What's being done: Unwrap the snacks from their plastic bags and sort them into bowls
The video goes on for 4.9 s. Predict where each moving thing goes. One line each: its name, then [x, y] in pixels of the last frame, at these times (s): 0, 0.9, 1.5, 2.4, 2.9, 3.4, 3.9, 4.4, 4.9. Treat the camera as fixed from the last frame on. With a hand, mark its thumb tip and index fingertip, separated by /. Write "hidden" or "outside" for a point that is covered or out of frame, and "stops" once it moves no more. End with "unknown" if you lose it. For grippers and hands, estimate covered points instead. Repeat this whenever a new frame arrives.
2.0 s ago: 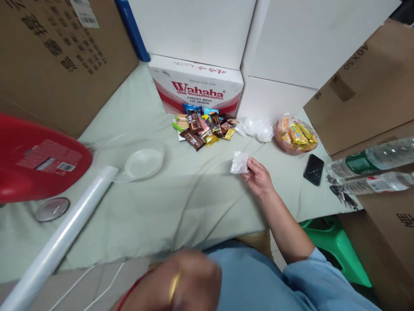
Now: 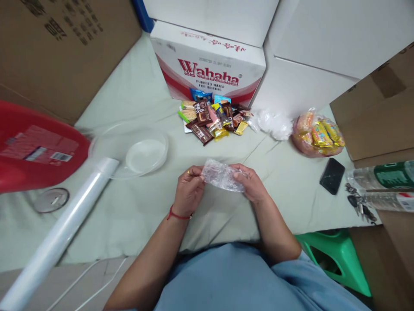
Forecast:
clear plastic wrap sheet: [223, 176] [216, 172] [221, 181] [222, 178] [224, 177] [192, 161] [211, 166] [210, 164] [218, 173]
left hand: [207, 176]/[202, 177] [218, 175]/[215, 177] [220, 178]/[218, 183] [209, 177]/[206, 180] [223, 179]/[216, 183] [206, 165]/[202, 173] [211, 170]/[210, 175] [207, 176]/[202, 181] [214, 185]/[203, 191]
right hand: [233, 172]/[227, 170] [222, 180]/[216, 179] [223, 177]/[224, 182] [231, 170]/[232, 173] [233, 169]/[233, 172] [230, 174]/[229, 172] [236, 169]/[235, 172] [238, 167]/[240, 168] [233, 169]/[237, 164]

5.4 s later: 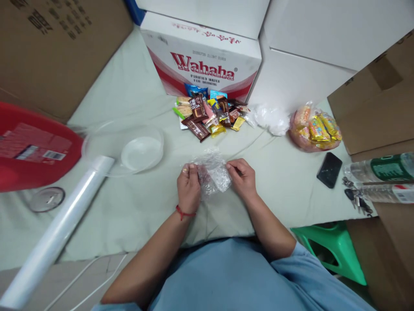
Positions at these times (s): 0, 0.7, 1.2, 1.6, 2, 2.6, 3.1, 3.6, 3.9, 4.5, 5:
clear plastic wrap sheet: [213, 174] [215, 178] [214, 179] [211, 178] [212, 178] [219, 177] [210, 178] [211, 178] [213, 178] [225, 177] [232, 177]
left hand: [194, 163]/[200, 172] [198, 164]/[209, 169] [192, 161]/[204, 164] [188, 160]/[204, 160] [188, 160]/[208, 161] [191, 161]/[210, 162] [186, 159]/[207, 160] [184, 159]/[206, 159] [185, 159]/[206, 161] [185, 158]/[204, 159] [193, 159]/[203, 165]
right hand: [227, 165]/[225, 167] [228, 164]/[227, 166] [237, 163]/[238, 169] [236, 163]/[237, 166] [226, 157]/[226, 156] [243, 157]/[243, 158] [225, 175]/[229, 169] [227, 176]/[230, 178] [234, 176]/[239, 179] [267, 167]/[269, 171] [278, 172]/[280, 175]

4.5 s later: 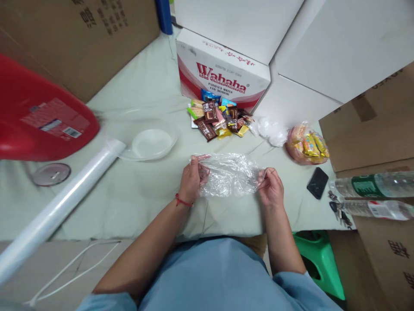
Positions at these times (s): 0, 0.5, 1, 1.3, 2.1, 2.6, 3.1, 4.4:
clear plastic wrap sheet: [229, 175] [235, 176] [230, 175] [233, 170] [237, 171] [234, 169] [239, 171] [218, 187]
left hand: [197, 152]/[210, 157] [204, 154]/[209, 162] [200, 153]/[205, 159] [212, 170]/[208, 159] [242, 189]/[241, 186] [246, 179]/[243, 187] [242, 177]/[239, 182] [200, 198]/[197, 214]
right hand: [267, 170]/[268, 175] [275, 176]/[276, 180] [263, 177]/[263, 179] [266, 174]/[266, 180] [270, 170]/[267, 172] [273, 169]/[266, 161] [258, 176]/[255, 179] [245, 170]/[245, 176]

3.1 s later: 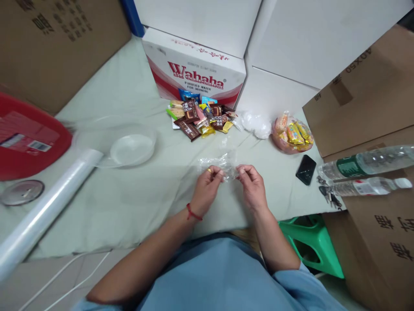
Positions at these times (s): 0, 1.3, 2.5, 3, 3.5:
clear plastic wrap sheet: [221, 166] [203, 185] [194, 172] [210, 189] [201, 179]
left hand: [225, 171]/[223, 177] [183, 198]/[184, 214] [158, 180]/[159, 192] [173, 199]/[190, 190] [169, 171]/[171, 180]
right hand: [240, 169]/[239, 172] [227, 164]/[230, 171] [234, 178]/[238, 183] [226, 186]/[231, 187] [227, 191]/[232, 190]

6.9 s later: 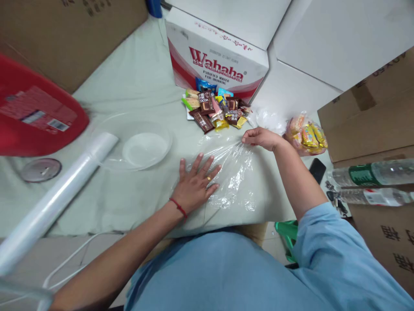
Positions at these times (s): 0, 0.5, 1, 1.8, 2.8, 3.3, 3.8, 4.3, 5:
clear plastic wrap sheet: [225, 175] [225, 171] [226, 171] [225, 170] [220, 171] [220, 173] [219, 174] [216, 177] [212, 178]
yellow snack packet: [221, 124] [221, 124] [221, 124] [221, 124] [221, 124] [221, 124] [236, 131] [221, 174] [221, 172]
left hand: [217, 184]/[221, 167] [216, 184]/[221, 168] [217, 184]/[221, 169] [216, 180]/[216, 160] [201, 178]/[204, 160] [201, 178]/[204, 161] [201, 178]/[204, 161] [201, 177]/[204, 160] [193, 176]/[195, 157]
right hand: [239, 142]/[244, 142] [237, 141]/[243, 142] [241, 146]/[246, 145] [249, 145]/[244, 143] [242, 126]/[241, 126] [223, 121]/[223, 112] [246, 126]/[246, 128] [226, 174]/[228, 163] [228, 181]/[223, 168]

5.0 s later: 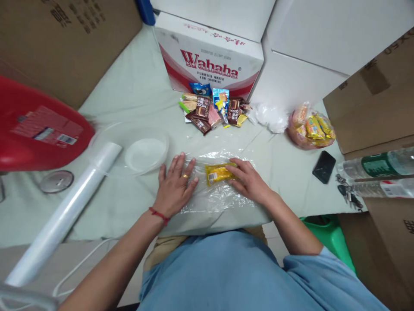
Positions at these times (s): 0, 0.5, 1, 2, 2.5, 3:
clear plastic wrap sheet: [213, 179] [215, 173] [210, 164] [214, 162] [209, 167] [206, 169]
yellow snack packet: [220, 173] [219, 171] [219, 171] [220, 172] [211, 169] [214, 169]
left hand: [195, 178]/[195, 159] [182, 205]/[187, 204] [181, 166]/[176, 161] [218, 184]/[230, 173] [212, 184]/[224, 179] [199, 170]/[176, 160]
right hand: [230, 181]/[223, 169] [247, 201]/[242, 201] [240, 164]/[240, 166] [223, 142]/[222, 132] [222, 177]/[213, 175] [221, 178]/[207, 174]

